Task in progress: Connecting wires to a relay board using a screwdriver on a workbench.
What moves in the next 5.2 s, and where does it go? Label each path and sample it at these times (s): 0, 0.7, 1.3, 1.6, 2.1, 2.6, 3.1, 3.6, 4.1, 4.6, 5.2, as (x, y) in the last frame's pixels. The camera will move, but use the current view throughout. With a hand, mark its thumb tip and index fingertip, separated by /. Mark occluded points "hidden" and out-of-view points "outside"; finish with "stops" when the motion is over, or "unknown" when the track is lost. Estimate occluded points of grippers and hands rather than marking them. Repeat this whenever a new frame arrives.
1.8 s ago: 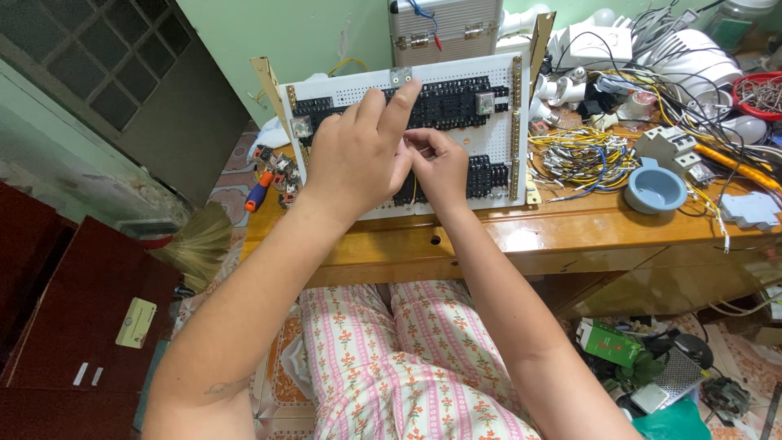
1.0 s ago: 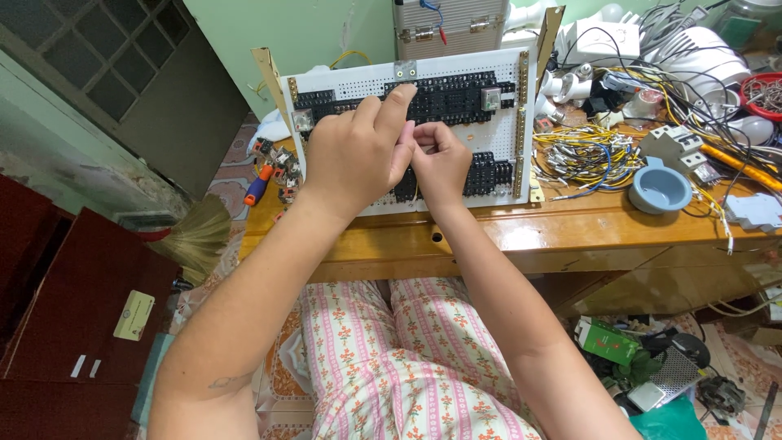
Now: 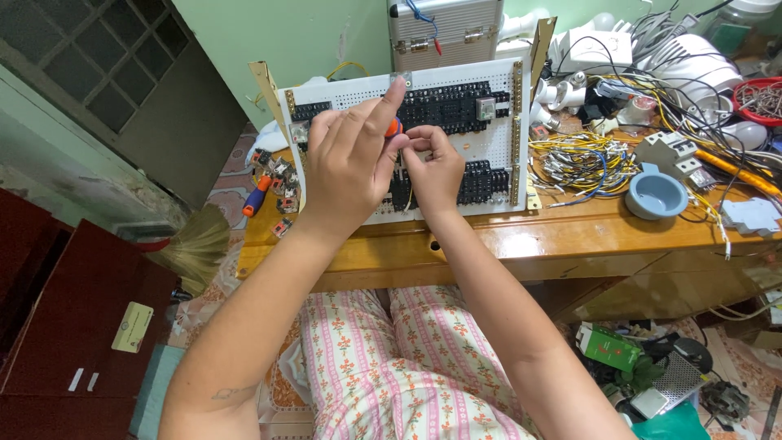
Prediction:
left hand: (403, 131)/(398, 92) (408, 153)/(420, 120) (389, 138)/(415, 110) (397, 133)/(414, 115) (404, 145)/(419, 123) (397, 147)/(416, 123) (400, 144)/(414, 117) (393, 135)/(407, 112) (411, 144)/(411, 116) (416, 135)/(408, 85) (422, 138)/(425, 110)
right hand: (405, 143)/(407, 139) (404, 143)/(417, 123) stops

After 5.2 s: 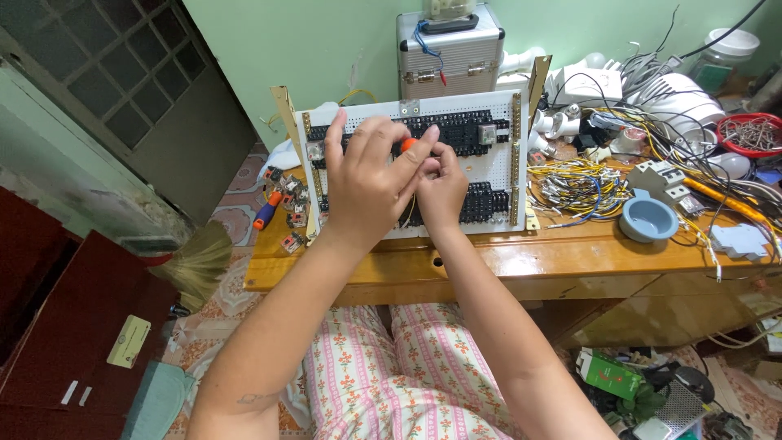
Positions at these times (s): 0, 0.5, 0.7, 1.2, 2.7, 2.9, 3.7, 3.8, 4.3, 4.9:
orange and blue screwdriver: (408, 145) (403, 144) (398, 141) hidden hidden (445, 394) (456, 367) (441, 371) (403, 382) (346, 223)
short yellow wire: (412, 208) (412, 206) (412, 204) (412, 207) (411, 208) (415, 210) (429, 212) (429, 211) (423, 179) (416, 168)
left hand: (429, 158)/(432, 133) (416, 156)/(434, 129) (398, 150)/(432, 113) (423, 166)/(438, 139) (455, 326)/(479, 296) (426, 416)/(447, 417) (415, 367)/(405, 375) (418, 291)/(392, 319) (375, 337)/(399, 357) (351, 235)/(355, 213)
right hand: (412, 164)/(422, 148) (415, 159)/(422, 147) (410, 165)/(419, 148) (413, 163)/(421, 149) (411, 174)/(419, 149) (413, 176)/(423, 146) (417, 171)/(429, 140) (417, 181)/(419, 153) (437, 193)/(434, 186) (435, 167)/(431, 167)

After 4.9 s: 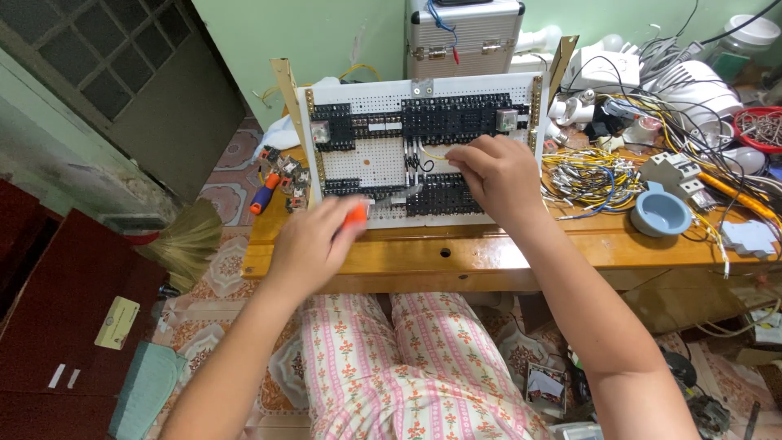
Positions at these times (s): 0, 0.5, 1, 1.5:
orange and blue screwdriver: (358, 214) (377, 161) (370, 154) (366, 157)
short yellow wire: (435, 156) (430, 138) (424, 134) (419, 148)
left hand: (364, 227)/(367, 204) (371, 159)/(384, 151) (364, 155)/(377, 146) (368, 165)/(375, 147)
right hand: (456, 157)/(452, 156) (448, 126)/(441, 128) (437, 120)/(430, 123) (426, 142)/(428, 136)

